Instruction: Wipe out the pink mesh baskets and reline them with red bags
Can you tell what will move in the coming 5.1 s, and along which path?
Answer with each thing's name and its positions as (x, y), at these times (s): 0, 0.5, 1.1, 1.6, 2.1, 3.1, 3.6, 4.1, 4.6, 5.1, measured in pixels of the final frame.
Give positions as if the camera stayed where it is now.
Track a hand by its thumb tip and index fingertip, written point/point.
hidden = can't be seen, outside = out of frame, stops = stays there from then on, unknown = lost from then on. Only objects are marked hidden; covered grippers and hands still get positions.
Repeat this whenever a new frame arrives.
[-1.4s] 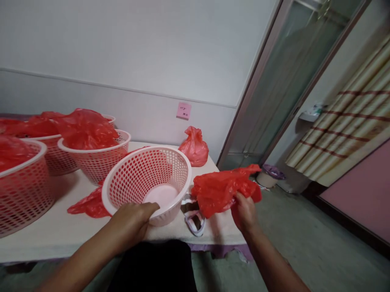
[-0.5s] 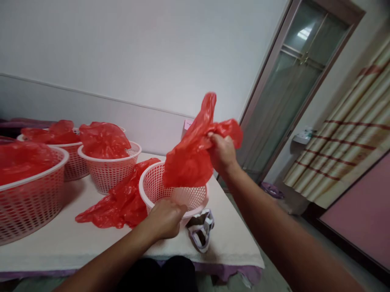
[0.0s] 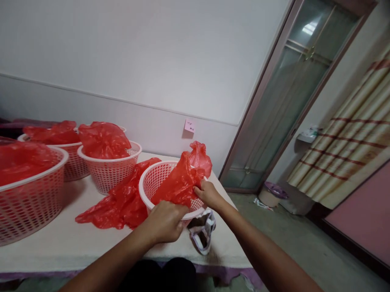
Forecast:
pink mesh basket: (171, 197) (172, 202) (172, 202) (174, 203) (176, 202) (170, 210) (171, 209) (170, 211) (172, 209) (174, 211)
red plastic bag: (182, 182) (184, 181) (173, 184) (176, 191) (171, 188) (164, 215) (164, 212) (164, 215) (166, 213) (167, 216)
left hand: (181, 223)/(187, 219) (183, 193)/(178, 184) (155, 199)/(152, 207) (150, 179)/(147, 186) (173, 194)/(165, 199) (177, 181)/(173, 182) (170, 161)/(167, 166) (169, 163)/(165, 165) (177, 161)/(174, 163) (178, 163)/(172, 168)
right hand: (194, 189)/(194, 194) (190, 191)/(191, 193) (203, 186)/(199, 184) (204, 180)/(202, 179) (201, 186)/(198, 181) (206, 194)/(201, 181) (206, 192)/(202, 180) (203, 184)/(202, 181) (189, 172)/(187, 176) (190, 175)/(184, 175)

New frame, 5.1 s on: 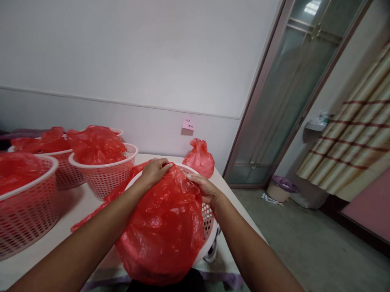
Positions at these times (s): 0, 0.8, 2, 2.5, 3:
red plastic bag: (162, 225) (164, 215) (161, 206) stops
left hand: (174, 164)/(168, 170) (171, 161)/(167, 166) (164, 160)/(159, 161) (164, 162)/(160, 164) unknown
right hand: (185, 178)/(179, 178) (198, 167)/(197, 169) (194, 167)/(197, 171) (196, 168)/(195, 170) (191, 172)/(194, 177)

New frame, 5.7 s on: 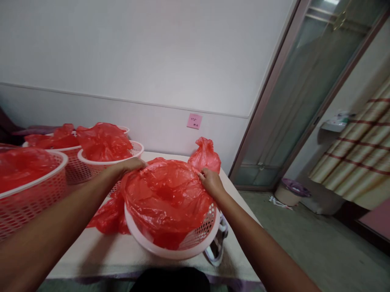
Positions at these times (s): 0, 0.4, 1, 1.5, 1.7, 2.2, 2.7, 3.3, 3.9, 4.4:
right hand: (198, 173)/(200, 177) (201, 174)/(203, 179) (202, 177)/(204, 183) (205, 180)/(208, 185) (205, 180)/(207, 186) (214, 197)/(213, 193) (211, 209)/(212, 204) (216, 210)/(218, 209) (210, 217)/(212, 217) (208, 217)/(210, 215)

